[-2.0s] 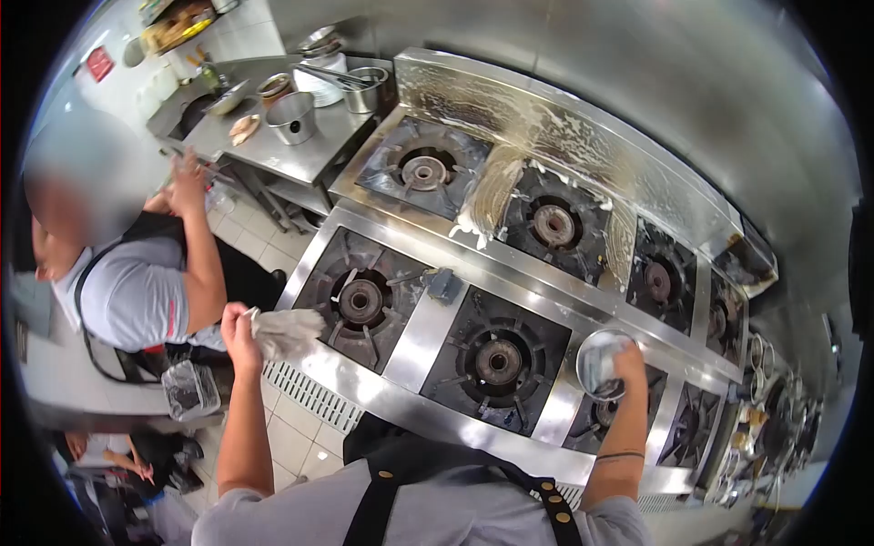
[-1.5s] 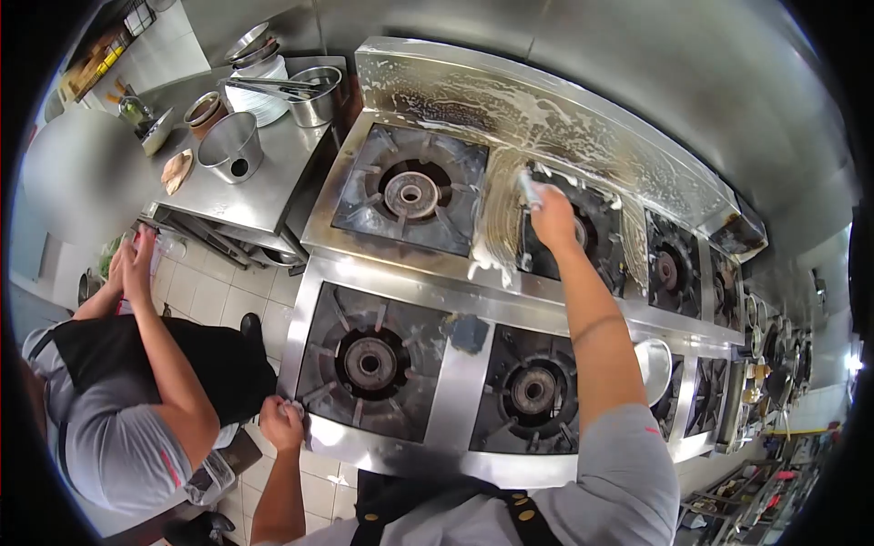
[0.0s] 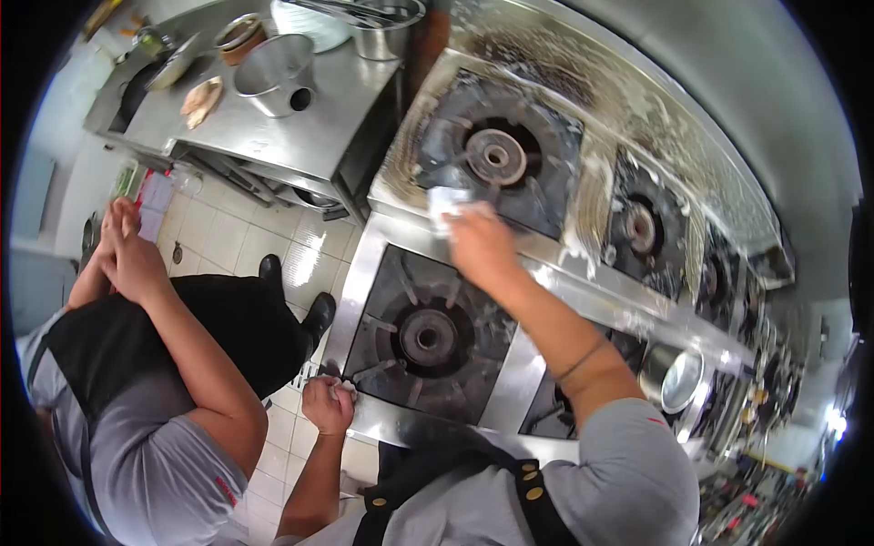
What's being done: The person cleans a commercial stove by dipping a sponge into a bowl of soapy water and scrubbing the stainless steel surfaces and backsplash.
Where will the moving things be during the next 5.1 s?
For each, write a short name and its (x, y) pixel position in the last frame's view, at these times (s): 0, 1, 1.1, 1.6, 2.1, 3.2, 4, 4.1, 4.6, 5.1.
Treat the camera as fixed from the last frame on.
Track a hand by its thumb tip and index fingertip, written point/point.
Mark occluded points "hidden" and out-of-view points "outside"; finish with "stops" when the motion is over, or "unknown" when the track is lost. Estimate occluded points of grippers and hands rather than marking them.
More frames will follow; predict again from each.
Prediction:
small steel pot of soapy water: (672, 378) (672, 378) (672, 378) (672, 378) (672, 378) (672, 378) (672, 378) (672, 378) (668, 384) (689, 395)
white cloth rag: (336, 386) (342, 387) (346, 388) (350, 383) (386, 404) (396, 411) (454, 430) (455, 443) stops
soapy green and tan sponge: (448, 207) (542, 251) (594, 271) (669, 367) (711, 344) (691, 270) (703, 318) (685, 315) (738, 345) (740, 323)
left hand: (337, 387)/(333, 383) (367, 402)/(358, 400) (374, 405)/(363, 402) (373, 400)/(363, 397) (434, 431)/(430, 428) (454, 425)/(444, 425) (526, 461)/(521, 454) (560, 454)/(558, 448) (651, 405)/(643, 402) (696, 384)/(693, 362)
right hand: (459, 233)/(449, 219) (544, 273)/(541, 267) (596, 289)/(595, 284) (671, 375)/(672, 366) (712, 356)/(713, 341) (700, 285)/(693, 273) (705, 336)/(700, 326) (688, 335)/(683, 325) (734, 358)/(733, 347) (683, 385)/(678, 379)

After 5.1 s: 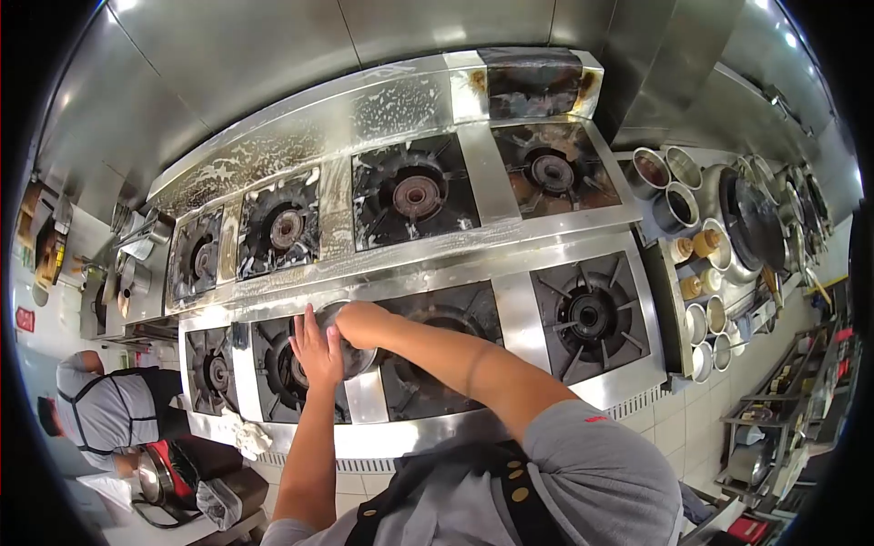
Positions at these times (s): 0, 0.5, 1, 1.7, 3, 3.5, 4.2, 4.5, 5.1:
small steel pot of soapy water: (341, 343) (342, 326) (344, 316) (350, 330) hidden (357, 322) (355, 323) (354, 324) (348, 339)
soapy green and tan sponge: (506, 193) (484, 169) (491, 204) (601, 212) (539, 112) (626, 194) (488, 139) (486, 159) (376, 333)
left hand: (336, 327)/(310, 307) (379, 352)/(331, 317) (380, 347)/(330, 316) (369, 346)/(330, 317) unknown
right hand: (348, 334)/(344, 331) (491, 190)/(479, 177) (493, 227)/(482, 210) (598, 232)/(596, 222) (541, 120)/(541, 122) (628, 210)/(619, 195) (482, 152)/(486, 154) (484, 178)/(481, 175) (400, 355)/(384, 345)

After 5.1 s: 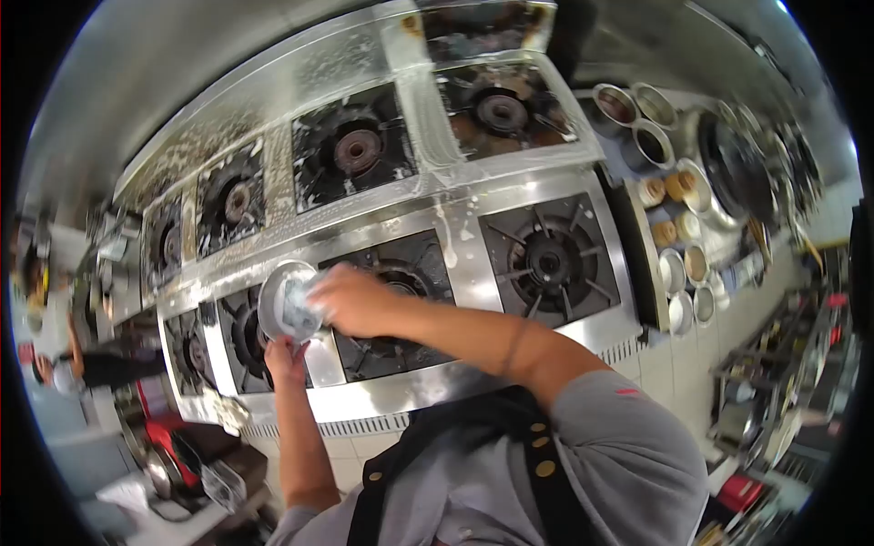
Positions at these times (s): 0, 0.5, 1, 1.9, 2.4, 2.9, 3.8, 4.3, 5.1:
small steel pot of soapy water: (294, 303) (333, 334) (299, 365) (257, 424) (245, 423) (246, 423) (268, 424) (288, 417) (284, 416)
soapy green and tan sponge: (305, 295) (321, 300) (548, 183) (296, 250) (297, 259) (221, 290) (300, 258) (467, 291) (619, 321)
left hand: (286, 337)/(284, 334) (315, 364)/(311, 357) (291, 400)/(289, 398) (256, 452)/(252, 447) (241, 447)/(235, 436) (239, 446)/(236, 437) (260, 449)/(255, 443) (282, 446)/(283, 440) (281, 442)/(281, 436)
right hand: (329, 315)/(313, 306) (340, 304)/(323, 291) (528, 179)/(555, 172) (286, 259)/(310, 249) (295, 266)/(302, 253) (232, 295)/(232, 295) (307, 274)/(301, 265) (458, 317)/(463, 291) (609, 335)/(620, 315)

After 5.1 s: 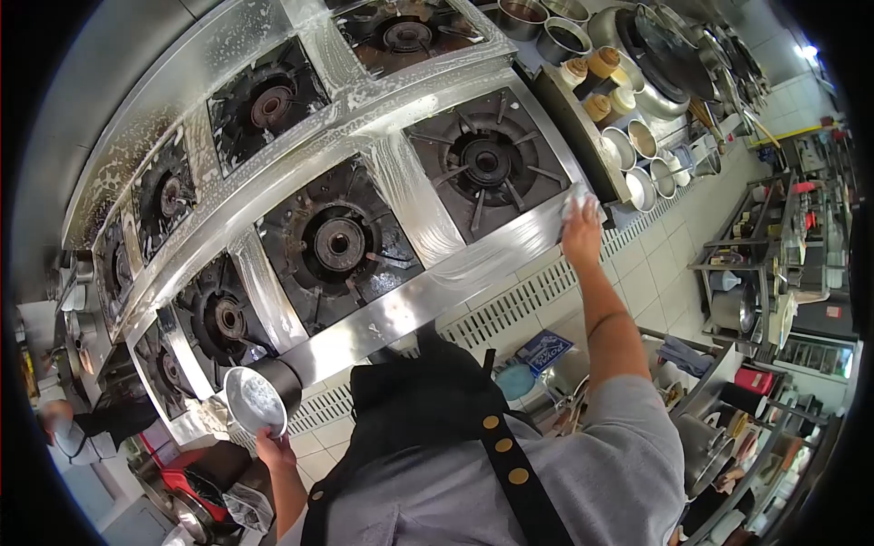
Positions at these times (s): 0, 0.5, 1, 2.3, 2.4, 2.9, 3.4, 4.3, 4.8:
small steel pot of soapy water: (261, 399) (264, 418) (280, 481) (219, 470) (212, 466) (191, 460) (170, 436) (282, 347) (263, 316)
soapy green and tan sponge: (576, 202) (529, 232) (258, 388) (227, 408) (219, 418) (193, 461) (167, 433) (244, 450) (245, 436)
left hand: (265, 428)/(265, 422) (270, 448)/(267, 452) (289, 500)/(287, 500) (227, 489)/(225, 489) (220, 484)/(217, 485) (196, 473)/(194, 476) (170, 445)/(168, 449) (256, 345)/(259, 345) (172, 313)/(172, 304)
right hand: (570, 219)/(575, 195) (502, 262)/(519, 231) (281, 409)/(259, 393) (228, 410)/(221, 404) (220, 418)/(214, 412) (196, 462)/(193, 458) (167, 439)/(161, 424) (238, 450)/(247, 438) (238, 438)/(247, 424)

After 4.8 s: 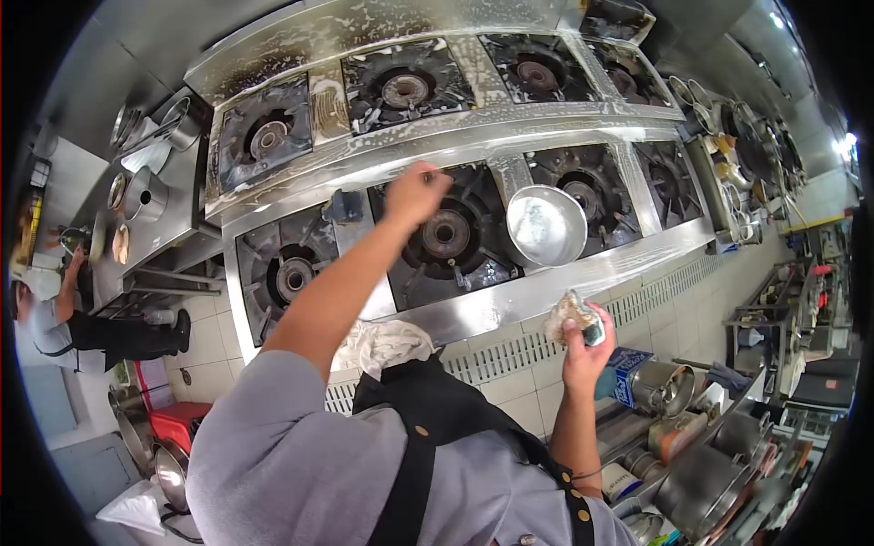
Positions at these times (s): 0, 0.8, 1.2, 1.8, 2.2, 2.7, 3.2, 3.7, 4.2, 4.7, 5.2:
white cloth rag: (382, 344) (382, 344) (368, 337) (293, 455) (262, 456) (242, 457) (228, 450) (241, 451) (234, 434) (227, 416) (296, 438)
soapy green and tan sponge: (575, 319) (561, 320) (510, 310) (333, 192) (330, 347) (357, 330) (220, 234) (219, 248) (296, 360) (392, 339) (426, 314)
dark blue scouring pad: (344, 207) (512, 195) (545, 226) stops
left hand: (446, 182)/(433, 176) (520, 192)/(517, 179) (380, 372)/(387, 355) (290, 473)/(288, 465) (265, 473)/(265, 467) (249, 471)/(247, 468) (232, 467)/(231, 462) (243, 461)/(244, 457) (255, 457)/(255, 454) (228, 423)/(229, 418) (287, 434)/(285, 429)
right hand: (569, 321)/(583, 303) (555, 323)/(570, 306) (501, 323)/(504, 301) (339, 209)/(332, 194) (336, 368)/(321, 347) (361, 351)/(351, 337) (220, 248)/(225, 240) (221, 271)/(226, 263) (308, 380)/(292, 364) (387, 354)/(390, 334) (432, 333)/(430, 314)

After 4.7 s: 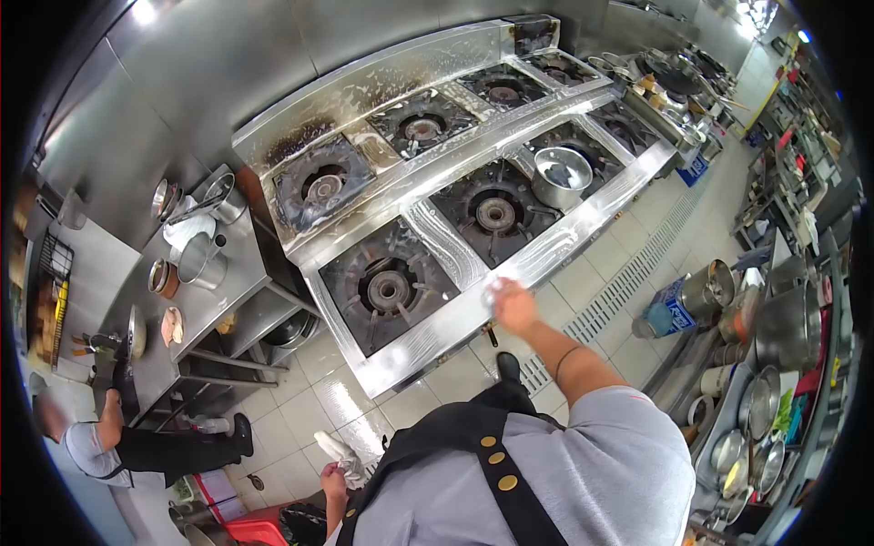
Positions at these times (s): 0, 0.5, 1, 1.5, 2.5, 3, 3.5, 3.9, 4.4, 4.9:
white cloth rag: (341, 457) (423, 452) (438, 459) (398, 479) (429, 383) (428, 316) (454, 292) (470, 288) stops
soapy green and tan sponge: (496, 291) (518, 245) hidden hidden hidden hidden hidden hidden hidden hidden
dark blue scouring pad: (560, 173) (558, 174) (556, 175) (555, 175) (564, 167) (576, 158) (558, 167) (584, 141) (585, 133) (576, 139)
left hand: (341, 469)/(342, 464) (415, 451)/(410, 450) (432, 472)/(429, 473) (392, 484)/(392, 482) (412, 388)/(412, 377) (409, 304)/(407, 292) (494, 255)/(483, 238) (570, 164)/(556, 155) (582, 140)/(574, 135) (569, 141)/(563, 140)
right hand: (496, 306)/(492, 289) (528, 259)/(521, 242) (543, 193)/(555, 185) (554, 182)/(562, 170) (565, 153)/(563, 151) (578, 138)/(572, 134) (563, 170)/(560, 163) (580, 148)/(575, 144) (585, 131)/(581, 127) (581, 135)/(573, 134)

